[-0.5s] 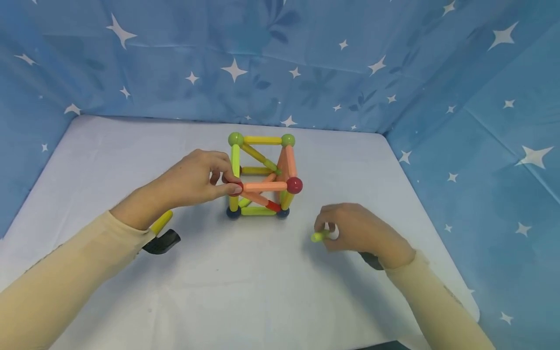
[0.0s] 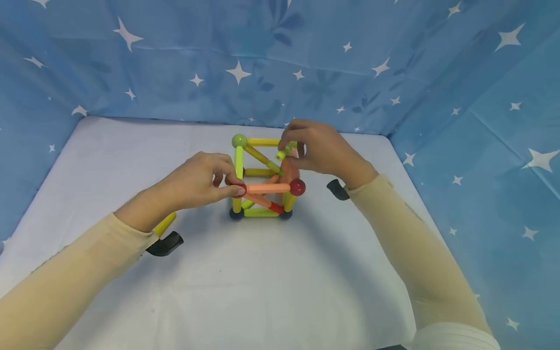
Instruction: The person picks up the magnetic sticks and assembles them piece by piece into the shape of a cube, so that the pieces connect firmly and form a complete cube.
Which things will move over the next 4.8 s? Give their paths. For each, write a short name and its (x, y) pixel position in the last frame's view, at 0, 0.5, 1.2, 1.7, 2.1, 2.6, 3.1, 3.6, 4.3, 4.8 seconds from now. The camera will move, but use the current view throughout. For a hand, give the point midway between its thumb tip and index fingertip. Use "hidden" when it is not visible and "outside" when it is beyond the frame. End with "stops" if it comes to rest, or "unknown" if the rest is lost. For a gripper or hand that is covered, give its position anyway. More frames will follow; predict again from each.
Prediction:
long yellow magnetic stick: (164, 225) (164, 225) (164, 225) (164, 225) (164, 225) (164, 225) (169, 244) (194, 271) (243, 286) (242, 273)
right hand: (289, 159) (283, 158) (282, 157) (243, 229) (210, 239) (174, 234) (188, 238) (211, 263) (257, 284) (257, 267)

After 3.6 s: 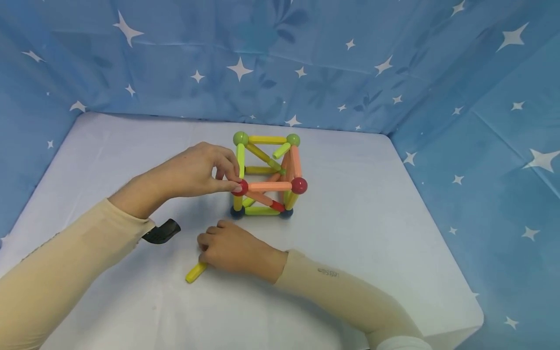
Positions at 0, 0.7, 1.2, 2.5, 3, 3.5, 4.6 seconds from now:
long yellow magnetic stick: (198, 270) (247, 286) (249, 274) (255, 161) (268, 157) (257, 171) (262, 168)
right hand: (212, 261) (258, 283) (258, 266) (264, 163) (270, 157) (266, 170) (281, 157)

